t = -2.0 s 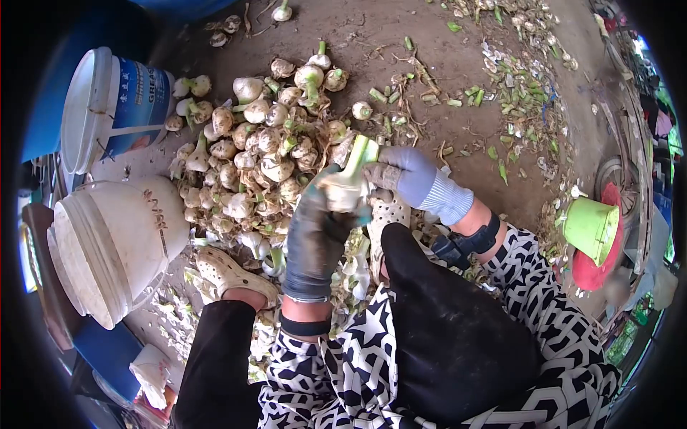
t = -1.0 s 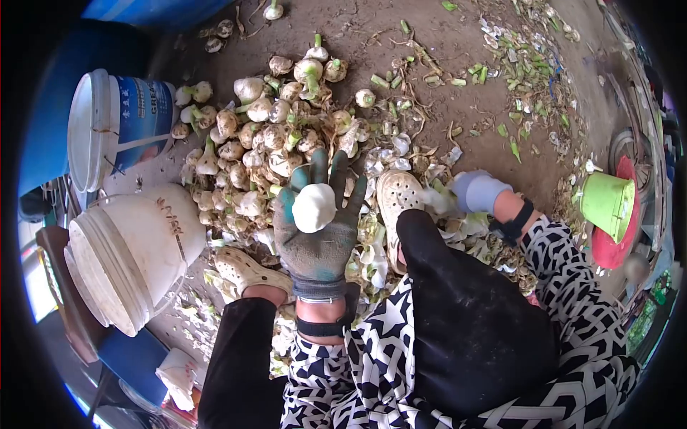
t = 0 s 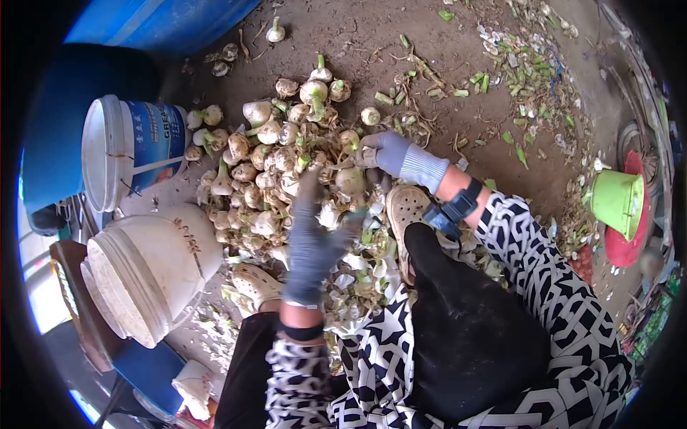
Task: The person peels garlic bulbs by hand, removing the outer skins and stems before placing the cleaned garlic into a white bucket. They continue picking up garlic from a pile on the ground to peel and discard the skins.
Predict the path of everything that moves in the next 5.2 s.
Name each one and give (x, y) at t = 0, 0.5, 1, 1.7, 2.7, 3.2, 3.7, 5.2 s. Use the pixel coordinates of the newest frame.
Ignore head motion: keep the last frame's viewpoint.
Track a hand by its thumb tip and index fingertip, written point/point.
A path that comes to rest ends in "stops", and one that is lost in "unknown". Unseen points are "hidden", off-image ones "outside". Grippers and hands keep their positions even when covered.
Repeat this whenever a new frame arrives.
large garlic bulb: (350, 180) (355, 192) (351, 207) (288, 210) (337, 240) (264, 222) hidden hidden
small garlic bulb with green stem: hidden hidden (370, 149) (370, 149) (370, 149) (370, 149) (370, 148) (353, 209)
left hand: (339, 210)/(306, 174) (369, 201)/(338, 177) (308, 172)/(337, 179) (262, 198)/(265, 170) (300, 213)/(350, 193) (234, 200)/(244, 170) (295, 185)/(302, 172) (334, 203)/(338, 184)
right hand: (359, 161)/(362, 163) (365, 174)/(357, 169) (372, 203)/(367, 209) (505, 211)/(479, 202) (354, 224)/(359, 238) (465, 217)/(446, 205) (376, 164)/(383, 144) (387, 172)/(382, 188)

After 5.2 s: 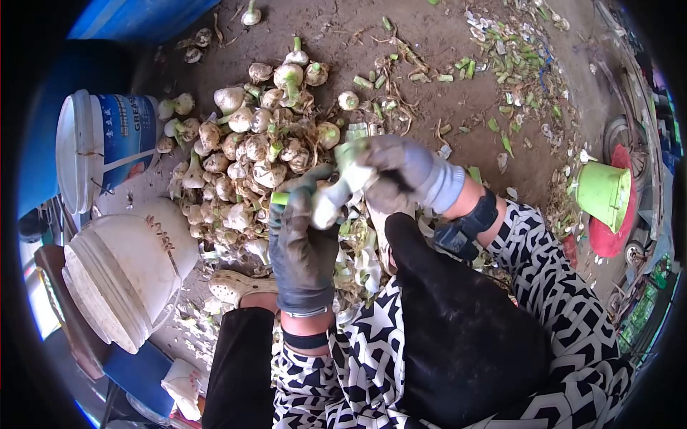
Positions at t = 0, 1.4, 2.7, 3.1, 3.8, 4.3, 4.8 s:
small garlic bulb with green stem: (326, 206) (300, 191) hidden hidden hidden hidden hidden
round tan garlic bulb: (327, 134) (327, 134) (324, 171) (309, 196) (265, 207) (89, 309) hidden
left hand: (306, 197)/(311, 174) (277, 182)/(290, 153) (347, 181)/(301, 152) (274, 154)/(304, 171) (232, 196)/(244, 155) (99, 333)/(88, 272) (363, 201)/(327, 180)
right hand: (365, 161)/(360, 179) (331, 183)/(326, 173) (336, 158)/(333, 155) (342, 217)/(326, 218) (446, 202)/(427, 176) (352, 194)/(360, 168) (354, 181)/(346, 170)

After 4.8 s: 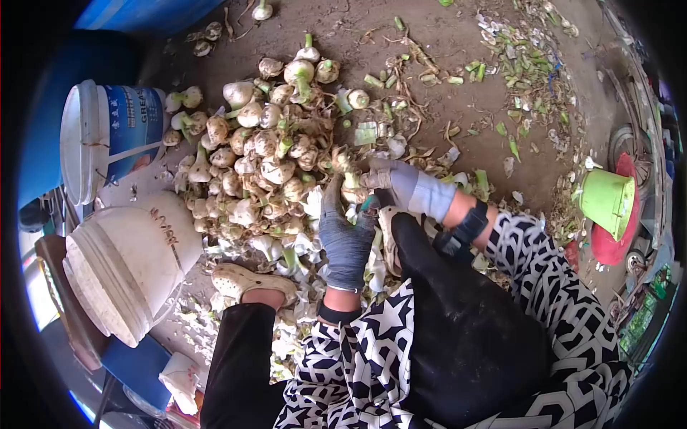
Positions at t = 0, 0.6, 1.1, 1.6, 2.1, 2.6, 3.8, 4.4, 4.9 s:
garlic bulb with thin stem: (354, 187) (348, 185) (357, 191) (332, 194) (339, 172) (362, 181) hidden hidden hidden
garlic bulb with long pale stem: hidden hidden hidden hidden hidden hidden (372, 178) (370, 178) (351, 185)
left hand: (372, 200)/(337, 178) (356, 197)/(334, 167) (330, 181)/(322, 172) (301, 179)/(320, 173) (303, 175)/(307, 155) (336, 183)/(339, 158) (380, 207)/(353, 179) (385, 191)/(358, 164) (340, 172)/(331, 162)
right hand: (363, 180)/(355, 168) (366, 173)/(366, 176) (381, 178)/(393, 183) (420, 136)/(424, 163) (390, 198)/(404, 176) (382, 188)/(386, 176) (379, 188)/(363, 171) (384, 167)/(377, 163) (374, 185)/(375, 195)

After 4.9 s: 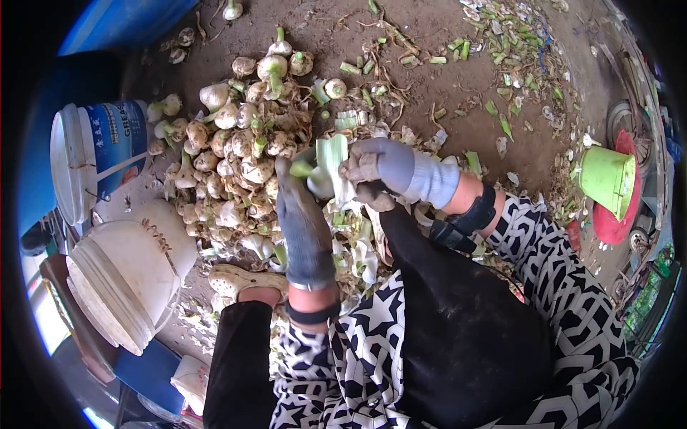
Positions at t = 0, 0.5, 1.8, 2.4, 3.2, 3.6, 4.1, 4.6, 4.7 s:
small garlic bulb with short stem: (336, 88) (336, 88) (316, 154) (305, 184) (287, 185) (293, 195) (302, 183) (127, 175) (64, 195)
left hand: (308, 170)/(303, 158) (268, 177)/(297, 160) (325, 169)/(291, 141) (273, 164)/(290, 156) (249, 185)/(271, 153) (250, 188)/(287, 159) (248, 199)/(275, 158) (117, 211)/(129, 164) (67, 233)/(75, 168)
right hand: (345, 180)/(349, 190) (356, 177)/(361, 183) (313, 137)/(305, 133) (323, 193)/(327, 197) (357, 198)/(373, 168) (308, 197)/(319, 178) (366, 163)/(370, 152) (414, 154)/(410, 147) (396, 138)/(386, 123)

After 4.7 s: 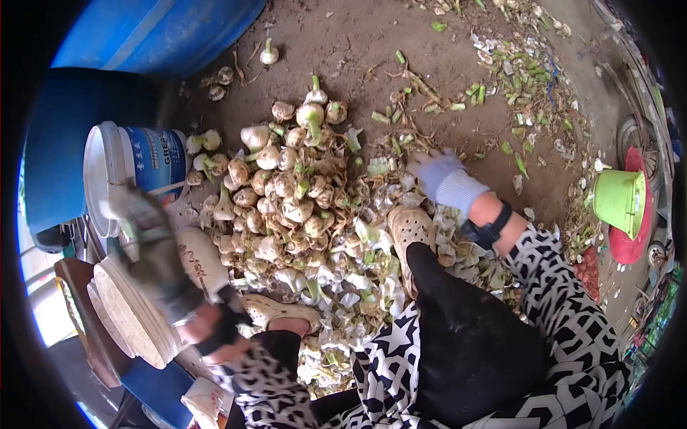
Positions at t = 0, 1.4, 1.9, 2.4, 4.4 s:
dirty garlic bulb with short stem: (336, 112) (345, 232) (330, 245) (193, 222) hidden
large garlic bulb with thick green stem: (310, 116) (310, 116) (310, 116) (310, 116) (359, 259)
left hand: (114, 245)/(127, 187) (335, 217)/(326, 199) (286, 231)/(310, 228) (179, 218)/(185, 200) (338, 246)/(348, 240)
right hand: (423, 183)/(414, 169) (364, 230)/(360, 235) (393, 223)/(398, 235) (472, 220)/(480, 207) (388, 212)/(389, 231)

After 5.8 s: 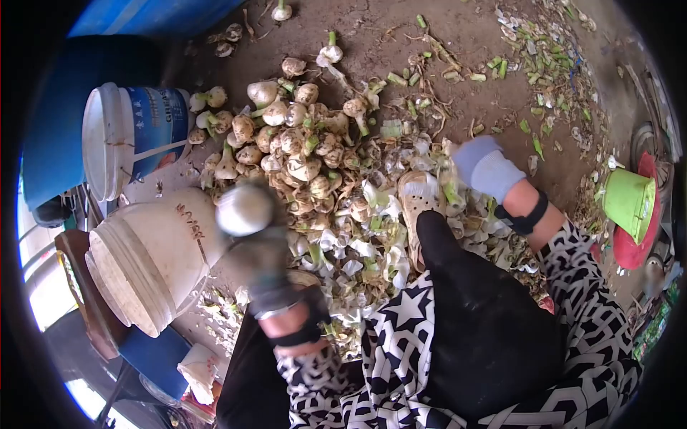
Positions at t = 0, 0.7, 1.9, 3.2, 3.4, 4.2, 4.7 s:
dirty garlic bulb with long stem: (354, 108) (362, 159) (349, 210) hidden hidden hidden hidden
garlic bulb with green stem: hidden hidden hidden (319, 140) (313, 140) (342, 187) (353, 200)
left hand: (215, 220)/(231, 190) (379, 172)/(340, 140) (313, 192)/(328, 177) (336, 179)/(315, 161) (333, 181)/(309, 165) (314, 172)/(323, 167) (325, 186)/(345, 176)
right hand: (457, 172)/(452, 155) (375, 163)/(360, 146) (403, 166)/(422, 188) (320, 151)/(325, 125) (314, 147)/(323, 131) (359, 188)/(350, 182) (412, 170)/(401, 179)

